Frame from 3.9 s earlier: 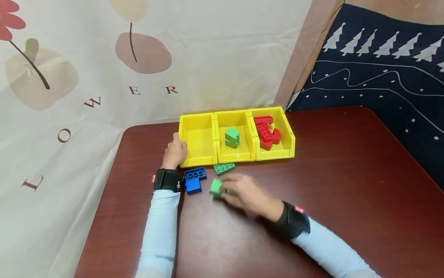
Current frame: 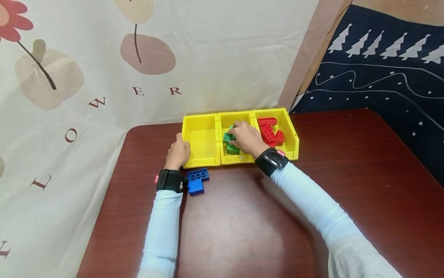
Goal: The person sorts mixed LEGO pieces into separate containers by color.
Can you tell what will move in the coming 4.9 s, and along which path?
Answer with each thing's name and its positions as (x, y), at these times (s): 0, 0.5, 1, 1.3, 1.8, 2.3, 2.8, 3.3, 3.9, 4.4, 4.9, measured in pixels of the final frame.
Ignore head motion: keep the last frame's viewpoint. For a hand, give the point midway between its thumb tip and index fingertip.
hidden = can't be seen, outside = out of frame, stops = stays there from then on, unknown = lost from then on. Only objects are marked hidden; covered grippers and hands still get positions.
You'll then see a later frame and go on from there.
blue square brick: (196, 187) (196, 187) (196, 187) (196, 187) (196, 187) (196, 184) (199, 185) (198, 173) (201, 133) (206, 138) (206, 137)
left hand: (185, 138) (185, 138) (185, 138) (185, 138) (182, 140) (196, 185) (199, 187) (198, 175) (200, 133) (204, 139) (204, 139)
right hand: (229, 139) (230, 141) (244, 134) (288, 131) (297, 145) stops

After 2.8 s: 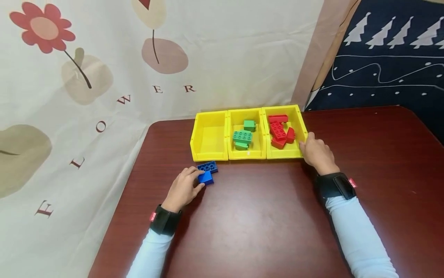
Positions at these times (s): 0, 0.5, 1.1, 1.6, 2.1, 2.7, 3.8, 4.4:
blue square brick: (205, 178) (204, 166) (210, 129) (216, 134) stops
flat dark blue 2x4 brick: (207, 168) (207, 168) (207, 168) (207, 168) (207, 168) (209, 168) (205, 164) (212, 140)
left hand: (205, 180) (203, 167) (210, 129) (214, 135) (214, 135) (211, 163) (206, 167) (213, 142)

